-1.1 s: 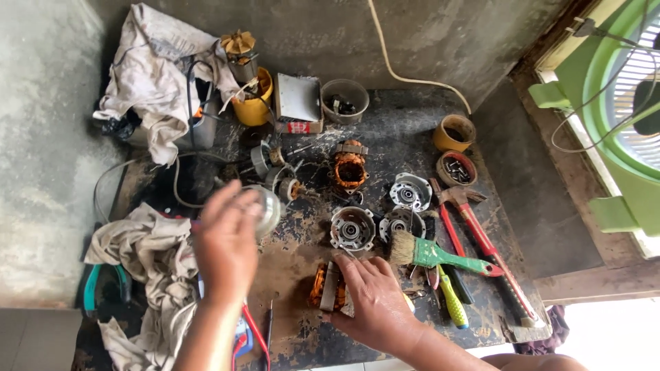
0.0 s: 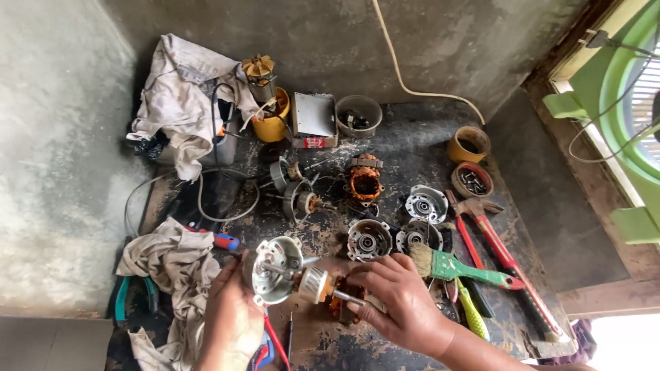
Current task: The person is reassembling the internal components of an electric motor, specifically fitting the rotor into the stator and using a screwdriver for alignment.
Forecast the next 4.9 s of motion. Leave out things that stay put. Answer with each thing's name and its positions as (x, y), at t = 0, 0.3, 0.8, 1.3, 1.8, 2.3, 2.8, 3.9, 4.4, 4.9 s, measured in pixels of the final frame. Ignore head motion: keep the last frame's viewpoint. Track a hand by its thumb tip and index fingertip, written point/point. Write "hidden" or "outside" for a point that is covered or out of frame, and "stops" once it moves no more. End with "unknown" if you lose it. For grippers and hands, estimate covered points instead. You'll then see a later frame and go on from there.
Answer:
silver motor end housing: (274, 270) (281, 266) (295, 275) (301, 271) (267, 267) (256, 266) (138, 268) (257, 263) (259, 262) (276, 273)
metal rotor with shaft: (316, 284) (321, 283) (314, 275) (318, 272) (285, 263) (275, 263) (160, 257) (277, 260) (279, 259) (298, 273)
copper-wound stator: (349, 302) (349, 302) (349, 302) (349, 302) (349, 302) (349, 302) (349, 302) (349, 302) (364, 282) (365, 274)
thin red wire: hidden hidden hidden hidden hidden (370, 279) (376, 229) (252, 210) stops
left hand: (242, 260)/(256, 249) (251, 256)/(267, 247) (271, 257)/(297, 251) (284, 262)/(311, 246) (255, 269)/(267, 241) (244, 270)/(256, 246) (110, 259)/(134, 233) (235, 258)/(240, 241) (241, 270)/(253, 249) (252, 265)/(270, 255)
right hand: (349, 308)/(346, 284) (345, 312)/(352, 298) (341, 281)/(349, 282) (343, 281)/(348, 277) (329, 341)/(345, 269) (352, 310)/(355, 264) (354, 258)/(351, 239) (345, 330)/(361, 268) (368, 311)/(367, 252) (363, 304)/(372, 241)

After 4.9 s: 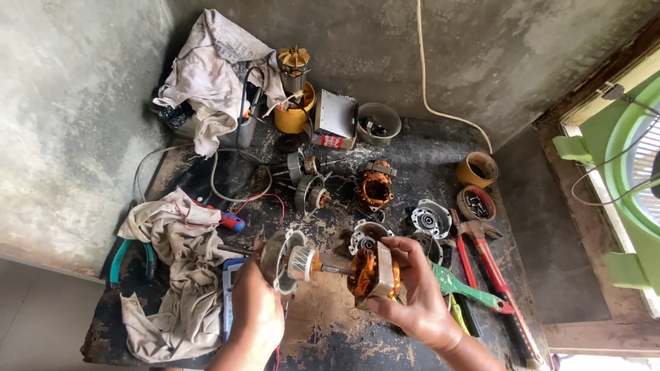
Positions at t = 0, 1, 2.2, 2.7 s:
silver motor end housing: (282, 261) (314, 274) (324, 271) (322, 270)
copper-wound stator: (373, 274) (343, 282) (346, 275) (346, 275)
left hand: (260, 248)/(278, 241) (290, 262)/(314, 260) (306, 258)/(332, 261) (305, 265)/(326, 263)
right hand: (368, 303)/(382, 244) (336, 315)/(357, 252) (343, 302)/(359, 238) (341, 304)/(360, 240)

